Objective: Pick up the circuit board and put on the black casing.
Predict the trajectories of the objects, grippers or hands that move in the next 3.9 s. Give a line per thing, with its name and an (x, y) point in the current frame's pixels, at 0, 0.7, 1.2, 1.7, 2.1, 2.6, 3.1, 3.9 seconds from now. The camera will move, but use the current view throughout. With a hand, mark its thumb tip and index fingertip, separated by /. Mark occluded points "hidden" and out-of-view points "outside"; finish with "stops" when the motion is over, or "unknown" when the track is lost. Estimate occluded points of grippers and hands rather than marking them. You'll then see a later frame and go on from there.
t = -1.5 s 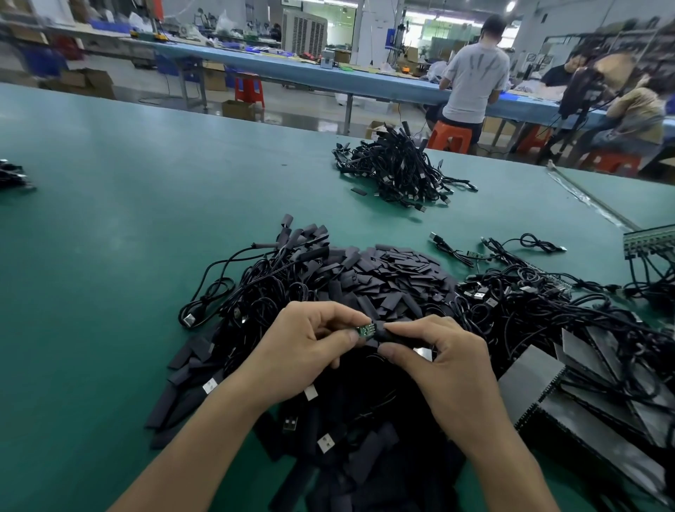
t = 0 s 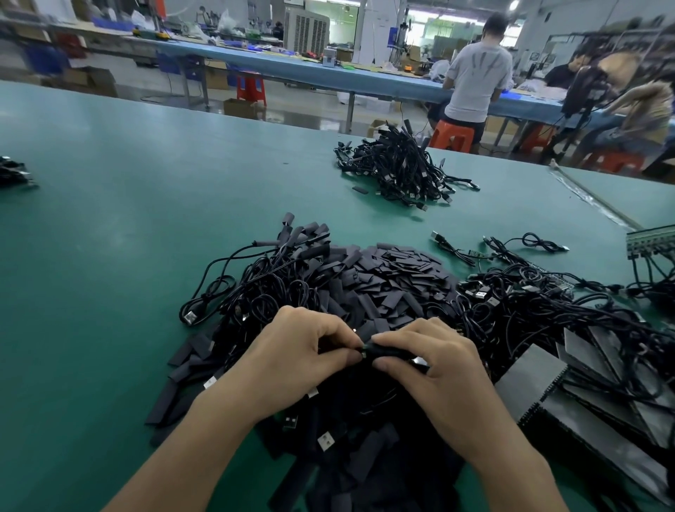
black sleeve casing: (388, 352) (377, 323) (375, 322) (371, 323) (369, 324) (305, 265) hidden hidden
small green circuit board with USB cable: hidden hidden hidden hidden hidden (406, 347) (447, 303) (433, 317)
green circuit board strip with cables: hidden hidden hidden hidden hidden (427, 347) (474, 295) (462, 307)
left hand: (358, 353)/(363, 349) (356, 339)/(361, 336) (357, 338)/(361, 335) (355, 334)/(341, 328) (356, 335)/(338, 330) (312, 262)/(312, 253) (441, 321)/(427, 300) (446, 333)/(437, 335)
right hand: (373, 363)/(369, 336) (393, 330)/(401, 303) (382, 336)/(388, 307) (379, 339)/(386, 311) (384, 338)/(386, 310) (401, 351)/(398, 342) (472, 300)/(464, 301) (450, 315)/(428, 319)

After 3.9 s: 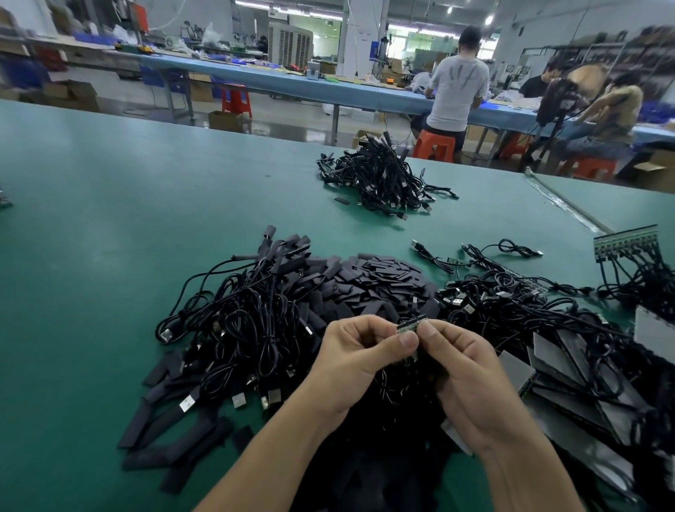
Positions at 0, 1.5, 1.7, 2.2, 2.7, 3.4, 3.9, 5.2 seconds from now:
small green circuit board with USB cable: (406, 328) (333, 300) (335, 301) (338, 304) (334, 306) (334, 305) (333, 305) (349, 323)
green circuit board strip with cables: (419, 322) (531, 323) stops
left hand: (419, 343)/(409, 346) (326, 309)/(331, 299) (326, 310)/(335, 293) (328, 318)/(338, 297) (328, 319)/(335, 302) (327, 319)/(336, 301) (327, 319)/(335, 302) (345, 338)/(348, 321)
right hand: (421, 326)/(402, 330) (406, 313)/(401, 288) (388, 316)/(399, 321) (375, 340)/(368, 332) (400, 313)/(391, 291) (396, 320)/(378, 271) (390, 311)/(373, 304) (346, 360)/(344, 329)

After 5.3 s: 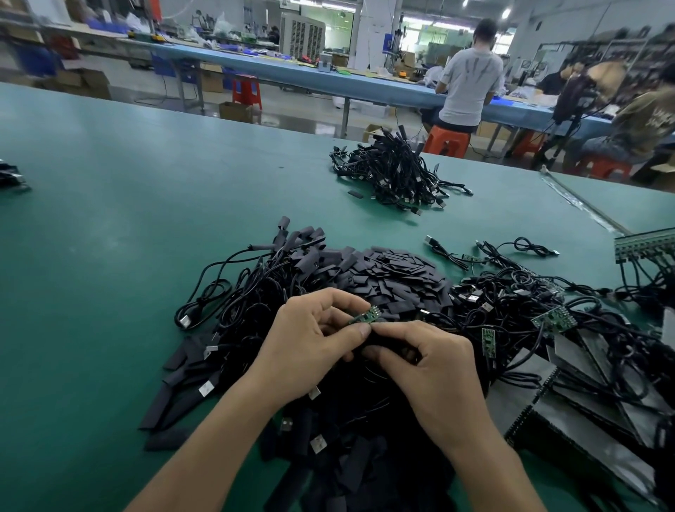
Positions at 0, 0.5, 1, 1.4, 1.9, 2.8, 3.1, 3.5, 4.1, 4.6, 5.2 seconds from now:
small green circuit board with USB cable: (368, 316) (371, 319) (352, 303) (348, 300) (360, 311) (361, 313) (361, 314) (346, 311) (355, 311) (354, 307) (373, 331)
black sleeve casing: hidden hidden hidden (397, 322) (388, 336) (389, 340) (390, 341) hidden hidden hidden hidden
black sleeve casing: hidden hidden hidden hidden hidden hidden hidden (383, 312) (379, 317) (388, 329) (401, 339)
left hand: (365, 329)/(368, 313) (366, 332)/(371, 315) (352, 316)/(351, 301) (354, 313)/(352, 292) (363, 328)/(362, 298) (364, 331)/(365, 302) (364, 332)/(365, 303) (352, 325)/(355, 299) (371, 328)/(361, 285) (362, 323)/(354, 309) (360, 326)/(378, 320)
right hand: (366, 351)/(365, 322) (364, 353)/(361, 330) (398, 312)/(384, 292) (373, 329)/(379, 290) (367, 344)/(366, 321) (364, 346)/(363, 317) (366, 344)/(361, 320) (382, 313)/(372, 288) (378, 324)/(379, 309) (370, 341)/(379, 312) (388, 352)/(387, 325)

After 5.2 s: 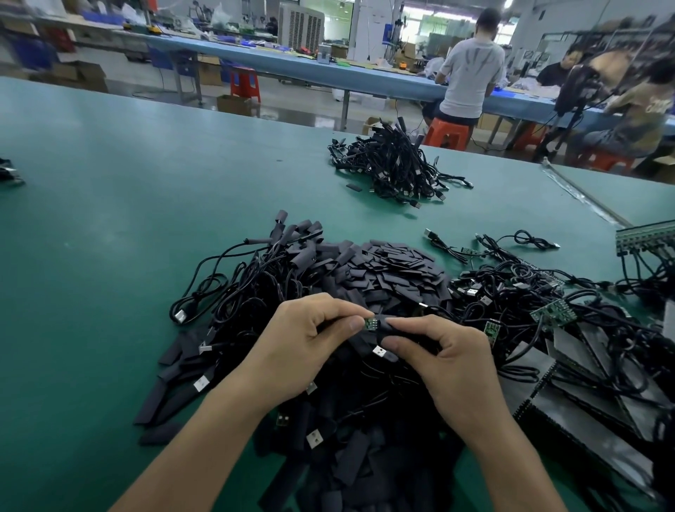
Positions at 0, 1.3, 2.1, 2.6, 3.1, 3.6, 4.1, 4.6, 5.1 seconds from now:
small green circuit board with USB cable: (370, 324) (370, 332) (366, 327) (364, 328) (363, 328) (365, 324) (362, 337) (365, 335) hidden
black sleeve casing: (399, 331) (392, 344) (392, 334) (393, 333) (391, 335) (391, 336) (390, 343) (391, 344) (383, 347)
left hand: (357, 319)/(375, 313) (372, 338)/(372, 327) (358, 329)/(363, 325) (353, 326)/(360, 322) (351, 324)/(361, 321) (354, 327)/(358, 320) (354, 339)/(350, 323) (358, 336)/(347, 322) (359, 341)/(347, 329)
right hand: (386, 345)/(384, 318) (371, 352)/(365, 327) (378, 348)/(382, 321) (376, 344)/(379, 318) (377, 344)/(380, 318) (374, 343)/(379, 319) (374, 347)/(375, 327) (373, 348)/(375, 327) (363, 354)/(364, 329)

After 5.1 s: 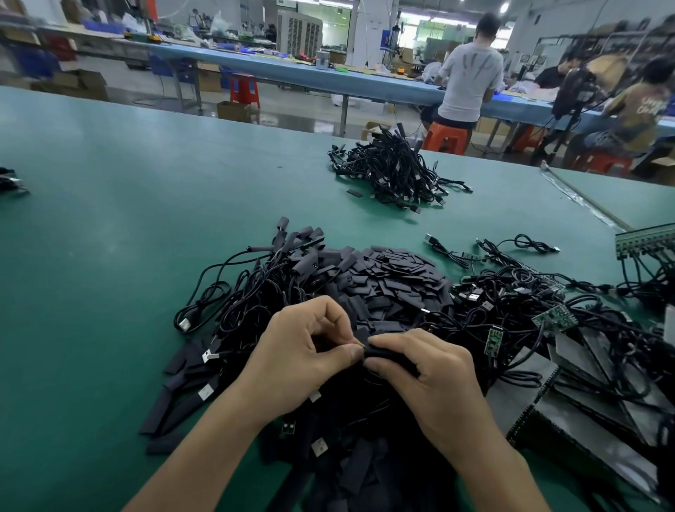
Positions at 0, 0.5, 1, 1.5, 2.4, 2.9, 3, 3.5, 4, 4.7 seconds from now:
black sleeve casing: (386, 355) (380, 325) (376, 326) (283, 251) hidden hidden hidden hidden hidden hidden
small green circuit board with USB cable: (494, 340) (494, 340) (494, 340) (494, 340) (446, 298) (421, 277) (429, 279) (449, 274) (417, 286) (376, 302)
left hand: (362, 349)/(350, 337) (356, 334)/(339, 329) (361, 328)/(344, 323) (290, 255)/(280, 240) (400, 355)/(391, 359) (371, 314)/(373, 321) (375, 319)/(379, 316) (383, 332)/(377, 321) (344, 275)/(367, 304) (369, 308)/(381, 313)
right hand: (367, 361)/(367, 337) (384, 335)/(395, 309) (394, 326)/(392, 314) (383, 339)/(382, 334) (488, 321)/(451, 310) (400, 321)/(401, 304) (383, 326)/(387, 333) (425, 305)/(410, 309) (389, 306)/(371, 310) (412, 300)/(410, 294)

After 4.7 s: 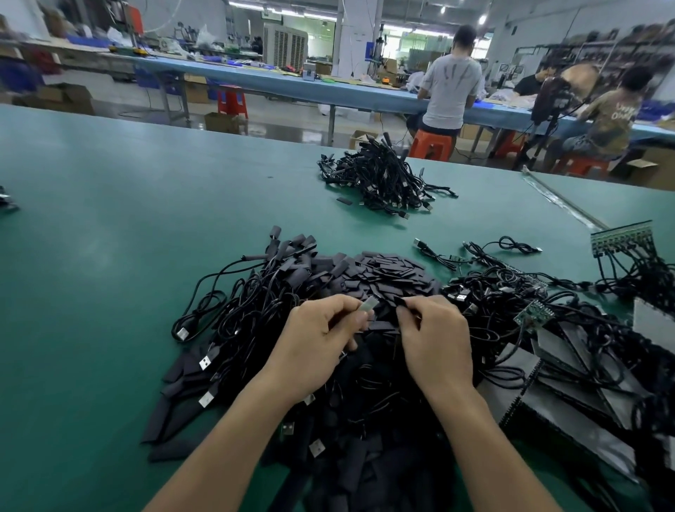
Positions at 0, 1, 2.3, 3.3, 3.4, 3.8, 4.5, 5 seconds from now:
small green circuit board with USB cable: (368, 305) (364, 326) (369, 331) (363, 325) (363, 325) (365, 325) (365, 326) (373, 331)
black sleeve casing: hidden hidden hidden hidden hidden hidden (393, 346) (404, 338)
left hand: (361, 311)/(373, 315) (355, 330)/(360, 322) (362, 336)/(360, 328) (357, 329)/(354, 326) (358, 330)/(355, 326) (358, 330)/(355, 325) (358, 332)/(356, 326) (365, 335)/(367, 329)
right hand: (402, 302)/(400, 297) (389, 307)/(383, 297) (387, 350)/(388, 341) (383, 288)/(375, 281) (395, 282)/(390, 273) (388, 344)/(382, 328) (375, 349)/(386, 329) (392, 346)/(391, 321)

